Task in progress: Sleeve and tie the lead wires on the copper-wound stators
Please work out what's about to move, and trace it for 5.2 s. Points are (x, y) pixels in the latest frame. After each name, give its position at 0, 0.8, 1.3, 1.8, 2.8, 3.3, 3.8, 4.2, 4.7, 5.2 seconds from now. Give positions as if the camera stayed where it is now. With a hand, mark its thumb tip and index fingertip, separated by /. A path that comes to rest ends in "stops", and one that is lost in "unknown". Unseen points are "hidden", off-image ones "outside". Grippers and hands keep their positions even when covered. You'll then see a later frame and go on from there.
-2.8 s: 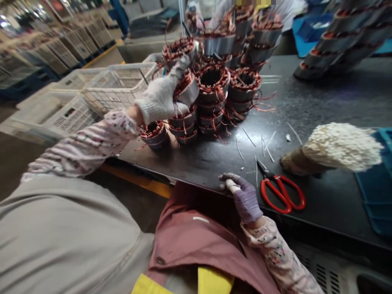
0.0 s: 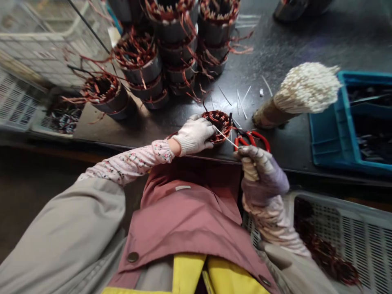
copper-wound stator: (215, 127) (215, 129) (215, 128) (216, 126) (208, 128) (214, 133) (212, 135) (218, 132) stops
white cable tie: (225, 137) (216, 163) (215, 146) (220, 141) (240, 150) (250, 155) (253, 150) (264, 137) (262, 139) (263, 136)
white cable tie: hidden hidden hidden hidden hidden hidden hidden (220, 165) (216, 151) (220, 146)
left hand: (212, 145)/(214, 135) (212, 146)/(220, 131) (212, 141)/(215, 120) (218, 141)/(221, 141) (212, 145)/(218, 141) (202, 148)/(213, 142) (201, 148)/(210, 146) (213, 149)/(220, 142) (216, 144)/(221, 131) (217, 145)/(220, 145)
right hand: (249, 160)/(251, 150) (220, 192)/(216, 187) (216, 161)/(214, 154) (215, 146)/(217, 150) (237, 111)/(225, 126) (343, 87)/(324, 95) unknown

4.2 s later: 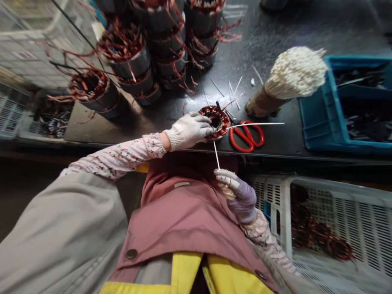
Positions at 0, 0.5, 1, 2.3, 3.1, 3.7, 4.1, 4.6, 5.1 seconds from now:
white cable tie: (257, 124) (261, 122) (259, 114) (255, 111) (269, 117) (259, 99) (256, 88) (256, 88) (255, 84)
white cable tie: (216, 155) (212, 142) (216, 137) (214, 140) (230, 147) (244, 153) (257, 131) (261, 125) (259, 125)
white cable tie: hidden hidden hidden hidden hidden hidden hidden (220, 153) (216, 137)
left hand: (209, 141)/(215, 134) (211, 136)/(216, 122) (213, 136)/(216, 137) (213, 137)/(216, 136) (206, 138)/(214, 139) (197, 144)/(205, 137) (207, 138)/(213, 133) (212, 139)/(217, 131) (213, 135)/(221, 115)
right hand: (220, 183)/(215, 179) (212, 148)/(213, 143) (210, 140)/(212, 146) (212, 145)/(213, 145) (222, 103)/(217, 121) (343, 74)/(331, 72) unknown

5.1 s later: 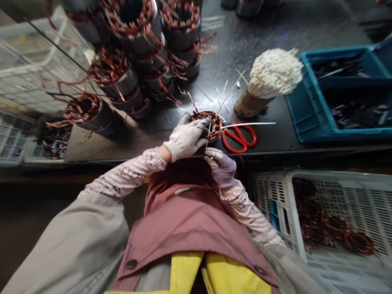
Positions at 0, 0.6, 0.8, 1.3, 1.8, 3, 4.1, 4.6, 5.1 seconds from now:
copper-wound stator: (206, 128) (206, 126) (205, 123) (204, 126) (204, 124) (198, 131) (192, 125) (189, 126) (72, 96)
red-handled scissors: (237, 136) (237, 136) (237, 136) (237, 136) (237, 136) (226, 165) (232, 143) (245, 143) (236, 138)
white cable tie: (232, 90) (229, 79) (227, 75) (221, 81) (221, 81) (221, 81) hidden hidden hidden
white cable tie: (248, 124) (250, 123) (249, 121) (248, 124) (248, 122) (241, 126) (223, 100) hidden hidden
white cable tie: (208, 140) (210, 141) (210, 140) (211, 152) (220, 153) hidden hidden hidden hidden
left hand: (205, 139)/(210, 119) (208, 137)/(210, 134) (208, 137)/(210, 136) (209, 138)/(213, 134) (205, 146)/(210, 128) (199, 147)/(203, 139) (204, 146)/(214, 134) (192, 147)/(197, 121) (92, 106)/(72, 82)
right hand: (206, 155)/(205, 152) (207, 145)/(208, 148) (206, 144)/(208, 148) (211, 154)/(218, 159) (246, 137)/(247, 134) (224, 162)/(220, 149) (228, 142)/(226, 127) (234, 141)/(232, 129) unknown

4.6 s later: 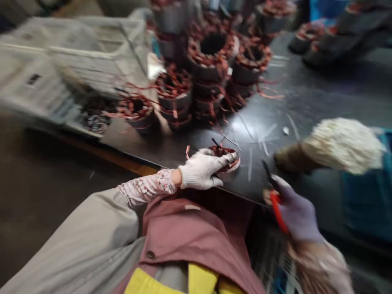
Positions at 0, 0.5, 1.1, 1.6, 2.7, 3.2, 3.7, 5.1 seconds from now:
copper-wound stator: (223, 160) (129, 97) (127, 93) stops
copper-wound stator: (173, 90) (173, 90) (172, 89) (236, 144) (234, 160) stops
red-handled scissors: (274, 196) (265, 186) (255, 175) (258, 176) (268, 182) stops
left hand: (217, 179)/(232, 157) (140, 109)/(133, 84) (183, 103)/(188, 68) (227, 168)/(247, 134) (221, 169)/(228, 161) (222, 173)/(230, 169) (229, 174)/(237, 166) (233, 170)/(238, 162)

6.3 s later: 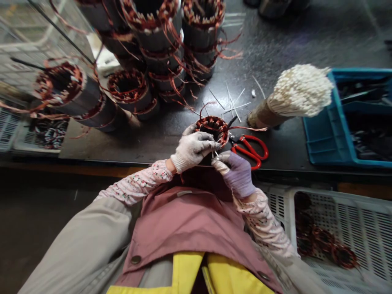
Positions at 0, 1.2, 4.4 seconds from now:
copper-wound stator: (211, 133) (213, 133) (218, 138)
white cable tie: (215, 153) (215, 154) (265, 136)
right hand: (213, 157)/(213, 161) (212, 159)/(212, 161) (252, 200)/(256, 202)

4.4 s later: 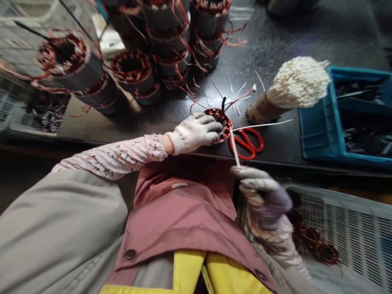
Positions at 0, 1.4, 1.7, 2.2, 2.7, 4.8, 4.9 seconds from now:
white cable tie: (262, 125) (263, 124) (263, 125) (264, 120) (256, 131) (248, 85) (246, 84)
white cable tie: (235, 149) (215, 147) (216, 145) (217, 137) (219, 159) (258, 124) (260, 121)
white cable tie: hidden hidden hidden hidden hidden (264, 127) (223, 151)
left hand: (214, 142)/(217, 140) (215, 140)/(217, 139) (215, 139)/(217, 140) (214, 138)/(216, 139) (199, 133)/(213, 135) (205, 142)/(213, 137) (208, 142)/(215, 135)
right hand: (244, 181)/(248, 183) (215, 155)/(216, 155) (213, 145)/(213, 148) (212, 150)/(215, 154) (296, 106)/(288, 103) (246, 170)/(246, 169) (220, 185)/(219, 185)

